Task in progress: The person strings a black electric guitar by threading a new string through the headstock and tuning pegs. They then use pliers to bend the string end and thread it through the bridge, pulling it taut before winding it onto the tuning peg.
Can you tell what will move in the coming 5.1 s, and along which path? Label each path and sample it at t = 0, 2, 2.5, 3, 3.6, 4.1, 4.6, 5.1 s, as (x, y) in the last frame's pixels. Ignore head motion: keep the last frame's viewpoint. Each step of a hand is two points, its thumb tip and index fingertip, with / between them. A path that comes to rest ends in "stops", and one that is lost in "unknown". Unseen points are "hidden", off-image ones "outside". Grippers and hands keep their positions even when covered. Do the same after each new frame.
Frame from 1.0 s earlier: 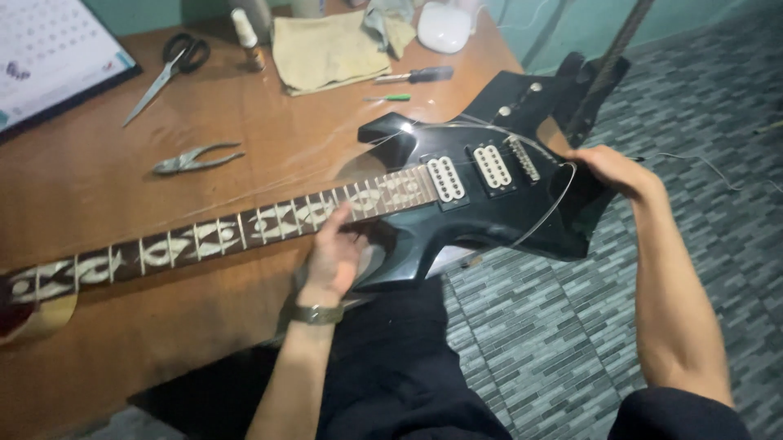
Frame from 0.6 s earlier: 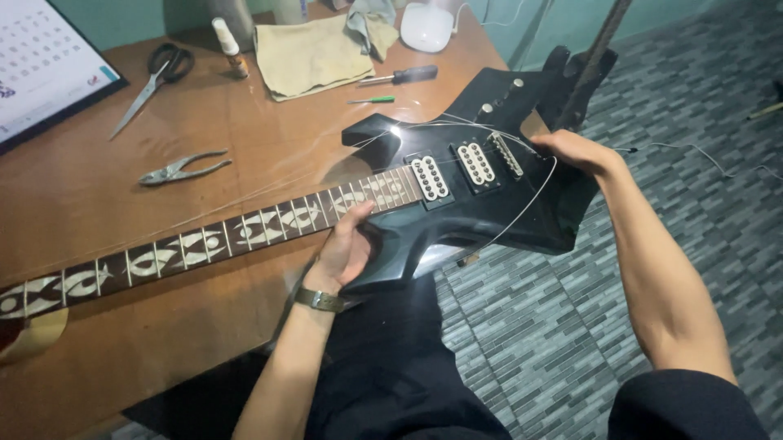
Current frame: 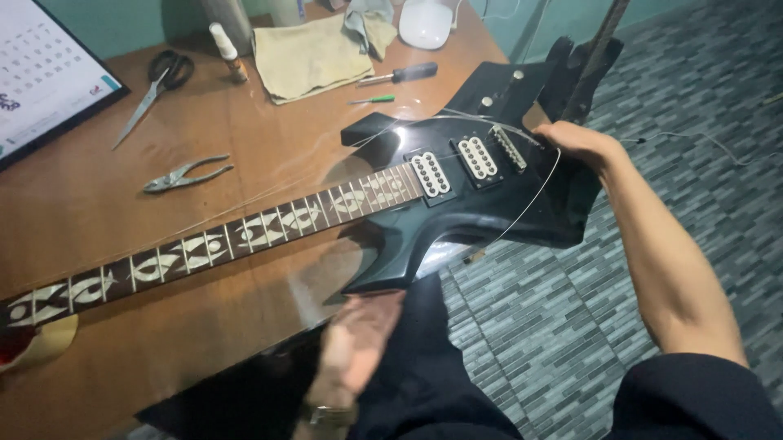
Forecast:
black electric guitar: (412, 181) (368, 192) (358, 200) (381, 186) (340, 229) (357, 205) (405, 193) (403, 193)
roll of masking tape: (33, 342) (33, 342) (20, 342) (27, 351) outside (205, 372) (542, 312) (472, 301)
right hand: (538, 133)/(529, 154) (310, 228)/(311, 178) (317, 242)/(309, 203) (342, 227)/(334, 194) (274, 279)/(273, 222) (334, 333)/(324, 283) (554, 313)/(542, 292) (486, 296)/(480, 297)

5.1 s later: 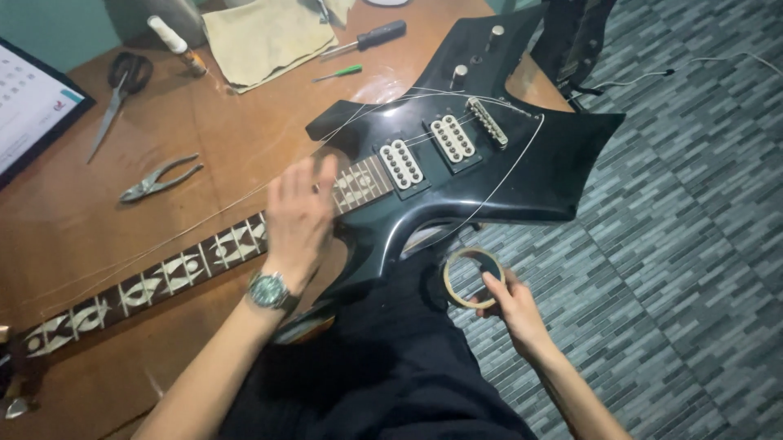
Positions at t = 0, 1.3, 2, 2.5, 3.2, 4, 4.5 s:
black electric guitar: (384, 175) (379, 167) (368, 155) (374, 152) (374, 164) (363, 168) (383, 153)
roll of masking tape: (473, 279) (559, 225) hidden hidden hidden hidden hidden
left hand: (307, 205)/(327, 165) (310, 222)/(310, 192) (292, 211)/(300, 187) (296, 206)/(307, 178) (303, 219)/(301, 186) (319, 226)/(300, 192) (292, 204)/(279, 195)
right hand: (486, 273)/(482, 274) (560, 216)/(551, 228) (463, 191)/(467, 191) (434, 215)/(457, 219) (421, 198)/(440, 195) (442, 248)/(456, 240) (415, 145)/(422, 128)

